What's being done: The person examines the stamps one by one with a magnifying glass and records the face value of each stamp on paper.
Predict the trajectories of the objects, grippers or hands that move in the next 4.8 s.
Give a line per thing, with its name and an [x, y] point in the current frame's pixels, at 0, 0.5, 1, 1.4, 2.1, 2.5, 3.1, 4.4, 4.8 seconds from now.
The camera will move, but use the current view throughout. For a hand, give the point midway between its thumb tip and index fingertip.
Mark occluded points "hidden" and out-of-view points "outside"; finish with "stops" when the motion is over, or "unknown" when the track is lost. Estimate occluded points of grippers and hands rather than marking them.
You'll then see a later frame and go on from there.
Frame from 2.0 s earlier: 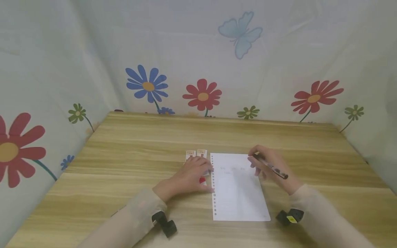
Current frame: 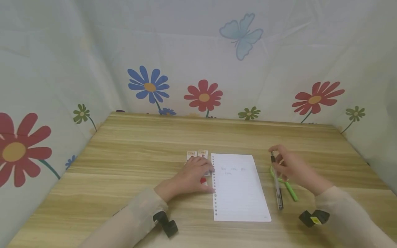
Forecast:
clear pen with black grip: [276, 180] [273, 190] [270, 193] stops
green magnifying glass: [285, 181] [285, 181] [285, 181] [285, 181] [285, 181] [285, 181] [287, 182] [262, 151] [239, 146]
left hand: [210, 179] [210, 179] [210, 179] [210, 179] [208, 168] [204, 161] [201, 155] stops
right hand: [264, 158] [259, 169] [256, 173] [256, 175] [264, 167] [276, 173] [281, 190] [268, 159] [245, 154]

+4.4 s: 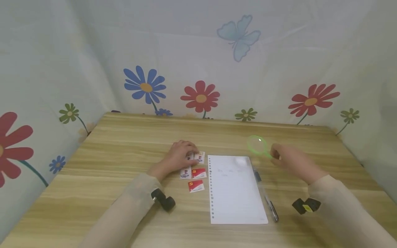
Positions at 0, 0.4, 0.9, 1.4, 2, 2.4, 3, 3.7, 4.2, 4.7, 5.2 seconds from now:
green magnifying glass: [264, 151] [239, 147] [218, 152] [208, 159] [206, 161] [211, 160] [236, 157] [273, 162] [286, 176] [284, 180] [286, 180]
left hand: [195, 156] [195, 156] [195, 157] [192, 156] [191, 157] [194, 154] [205, 156] [214, 177] [214, 184] [210, 183] [209, 184]
right hand: [266, 160] [242, 155] [220, 160] [215, 164] [214, 164] [218, 162] [238, 161] [264, 170] [276, 186] [278, 191] [276, 182]

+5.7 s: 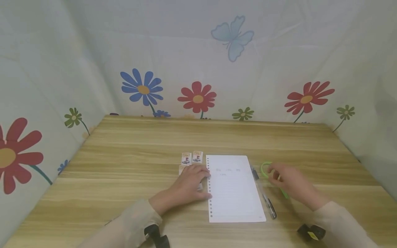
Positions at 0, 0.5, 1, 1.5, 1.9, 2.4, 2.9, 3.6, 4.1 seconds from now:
clear pen with black grip: [263, 193] [264, 193] [264, 193] [262, 181] [256, 172] [248, 163] [256, 148] [260, 153] [252, 159]
right hand: [262, 176] [251, 180] [249, 181] [251, 173] [250, 166] [247, 162] [245, 155] [236, 160] [225, 164]

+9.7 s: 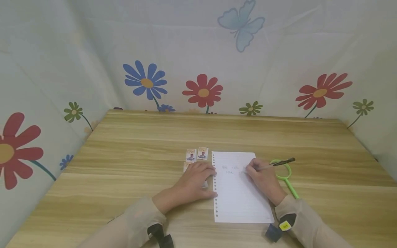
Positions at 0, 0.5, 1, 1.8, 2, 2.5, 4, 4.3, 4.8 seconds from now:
clear pen with black grip: [270, 166] [270, 165] [271, 163] [273, 164] [272, 166] [268, 168] [261, 165] [269, 167] [278, 173]
right hand: [243, 169] [243, 169] [245, 168] [244, 166] [243, 165] [242, 165] [264, 150] [268, 147] [267, 146]

